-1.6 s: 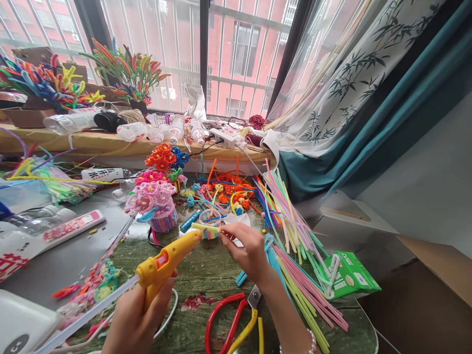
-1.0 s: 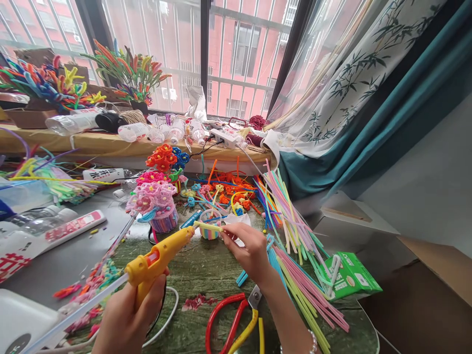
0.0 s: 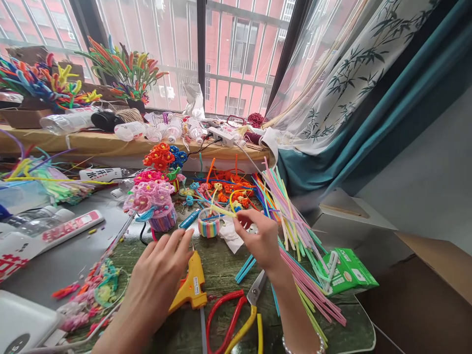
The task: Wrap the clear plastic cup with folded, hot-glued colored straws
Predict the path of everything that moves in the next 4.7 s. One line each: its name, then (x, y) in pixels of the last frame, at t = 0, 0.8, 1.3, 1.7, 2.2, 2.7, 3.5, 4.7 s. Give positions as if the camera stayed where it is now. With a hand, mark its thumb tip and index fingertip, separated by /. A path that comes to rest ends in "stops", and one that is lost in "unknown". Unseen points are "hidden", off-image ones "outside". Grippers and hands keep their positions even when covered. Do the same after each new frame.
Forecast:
clear plastic cup with colored stripes: (209, 223) (208, 210) (211, 212) (211, 212) (207, 211) (206, 211) (209, 233) (209, 240)
folded yellow straw: (224, 211) (232, 221) (224, 221) hidden hidden hidden (221, 232) (221, 241)
left hand: (185, 252)/(194, 237) (203, 221)/(206, 224) (200, 225)/(209, 231) (204, 225)/(210, 229) (206, 224)/(210, 224) (205, 223)/(208, 225) (202, 224)/(198, 234) (209, 227)/(200, 238)
right hand: (238, 221)/(235, 222) (242, 225)/(241, 233) (230, 224)/(226, 230) (226, 220)/(224, 228) (220, 216)/(218, 224) (218, 213)/(217, 222) (218, 214)/(218, 213) (212, 239)/(213, 229)

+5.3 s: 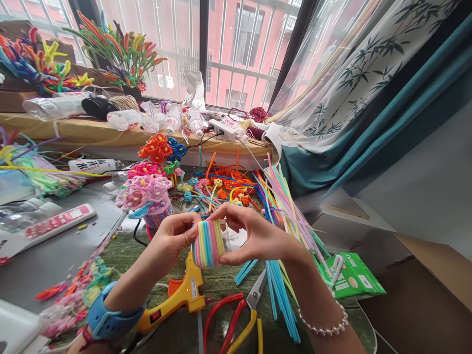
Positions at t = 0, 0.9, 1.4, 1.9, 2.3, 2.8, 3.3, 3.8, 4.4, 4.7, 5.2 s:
right hand: (218, 263)/(206, 227) (215, 242)/(212, 228) (215, 252)/(212, 227) (219, 262)/(211, 225) (218, 266)/(210, 225) (216, 258)/(209, 215) (211, 269)/(211, 201) (211, 264)/(208, 208) (210, 268)/(207, 204) (212, 227)/(211, 206) (206, 266)/(204, 204)

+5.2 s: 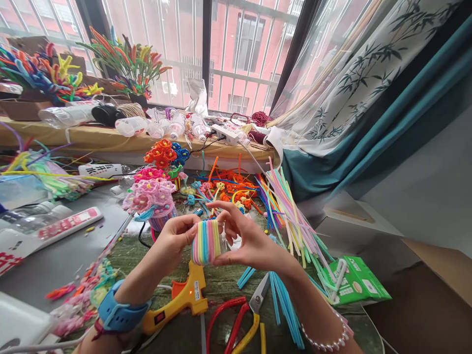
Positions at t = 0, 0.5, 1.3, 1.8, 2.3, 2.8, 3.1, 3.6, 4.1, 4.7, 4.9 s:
clear plastic cup with colored stripes: (209, 242) (209, 243) (204, 226) (206, 224) (203, 221) stops
light blue straw: hidden hidden hidden hidden hidden hidden hidden hidden (257, 228) (233, 216) (229, 211)
left hand: (206, 228)/(199, 238) (207, 228)/(199, 237) (196, 223)/(201, 231) (205, 233)/(209, 223) (210, 245)/(211, 244) (233, 269)/(229, 281) (236, 272)/(229, 285) (250, 257)/(255, 261) (265, 237)/(262, 247) (241, 213)/(234, 218) (238, 210)/(232, 215)
right hand: (209, 267)/(207, 207) (216, 262)/(207, 205) (263, 251)/(256, 234) (272, 274)/(262, 262) (278, 275)/(276, 281) (292, 274)/(288, 276) (285, 273)/(285, 280) (276, 275)/(269, 276) (276, 261)/(269, 254) (258, 219)/(251, 225) (256, 209)/(250, 214)

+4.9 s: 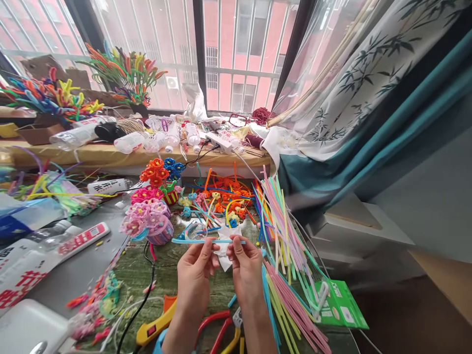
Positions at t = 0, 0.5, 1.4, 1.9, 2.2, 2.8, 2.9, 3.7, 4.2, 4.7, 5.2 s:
light blue straw: (209, 241) (192, 241) (193, 250) (193, 249) (190, 247) (198, 265) (199, 267) (197, 255) (197, 252) (195, 256) (196, 257)
left hand: (214, 244)/(214, 243) (196, 241)/(195, 240) (189, 249)/(193, 246) (189, 247)/(193, 245) (191, 248)/(194, 245) (193, 253)/(200, 268) (196, 257)/(200, 276) (197, 261)/(195, 285) (196, 262)/(198, 283) (199, 267)/(194, 295) (199, 268)/(191, 297)
right hand: (235, 239)/(232, 240) (246, 235)/(244, 249) (214, 253)/(213, 257) (208, 258)/(209, 259) (213, 247)/(211, 249) (210, 240)/(206, 245) (209, 239)/(204, 246) (196, 244)/(196, 254) (193, 244)/(195, 252) (191, 247)/(194, 254) (190, 250)/(198, 256)

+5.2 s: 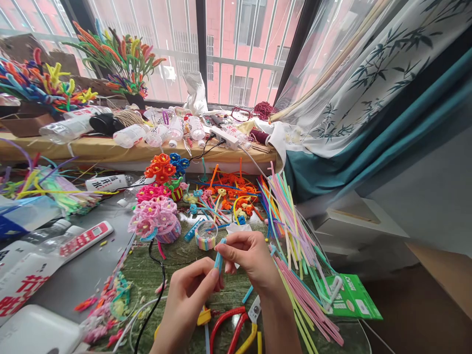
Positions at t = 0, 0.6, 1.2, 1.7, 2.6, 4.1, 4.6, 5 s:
left hand: (225, 268)/(217, 297) (222, 260)/(222, 248) (220, 265)/(223, 247) (220, 264)/(220, 251) (217, 270)/(218, 255) (216, 261)/(219, 272) (215, 258)/(213, 269) (213, 260)/(217, 262)
right hand: (216, 250)/(220, 255) (217, 236)/(222, 248) (219, 234)/(222, 247) (224, 232)/(226, 247) (228, 233)/(229, 248) (240, 236)/(238, 243) (216, 258)/(214, 266) (219, 262)/(220, 268)

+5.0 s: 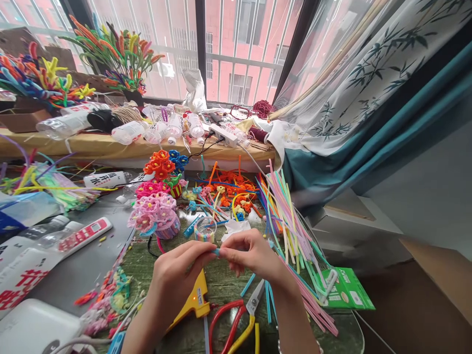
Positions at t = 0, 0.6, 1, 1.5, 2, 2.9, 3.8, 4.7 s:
light blue straw: (217, 252) (217, 252) (215, 247) (213, 246) (212, 243) (214, 250) (218, 256) (216, 253)
left hand: (212, 253)/(216, 255) (209, 251)/(214, 254) (210, 250)/(211, 253) (207, 249)/(211, 251) (209, 249)/(211, 251) (217, 257)/(212, 256) (219, 265)/(218, 249) (214, 253)/(211, 252)
right hand: (218, 255)/(218, 261) (216, 257)/(220, 263) (215, 252)/(219, 258) (215, 249)/(214, 254) (215, 248)/(212, 254) (214, 253)/(210, 259) (221, 244)/(228, 245) (234, 256)/(229, 251)

